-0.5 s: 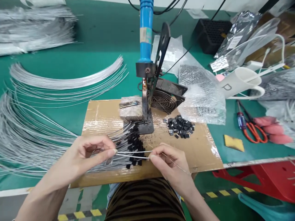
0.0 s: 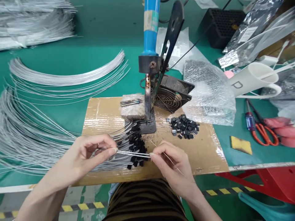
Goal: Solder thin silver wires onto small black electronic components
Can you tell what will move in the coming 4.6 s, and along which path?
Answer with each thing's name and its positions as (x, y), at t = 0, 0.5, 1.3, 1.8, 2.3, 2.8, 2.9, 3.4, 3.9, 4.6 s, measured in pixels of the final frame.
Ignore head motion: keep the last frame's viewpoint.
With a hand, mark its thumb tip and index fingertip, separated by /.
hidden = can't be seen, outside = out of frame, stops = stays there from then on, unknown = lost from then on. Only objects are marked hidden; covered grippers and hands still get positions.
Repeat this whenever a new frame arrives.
pair of thin silver wires: (77, 136) (80, 129) (82, 130) (83, 130) (82, 130) (83, 131) (83, 131) (84, 132) (84, 132) (83, 134)
left hand: (116, 149)/(112, 158) (143, 150)/(141, 159) (140, 148)/(138, 153) (141, 150)/(139, 157) (141, 148)/(140, 157) (140, 148)/(140, 155) (139, 148)/(140, 155) (140, 148)/(141, 154) (140, 149)/(141, 153) (137, 146)/(138, 149)
right hand: (150, 154)/(155, 166) (153, 147)/(153, 157) (148, 150)/(142, 149) (148, 148)/(147, 154) (149, 148)/(146, 154) (151, 145)/(147, 149) (150, 146)/(146, 148) (151, 145)/(147, 149) (151, 145)/(148, 150) (150, 145)/(144, 144)

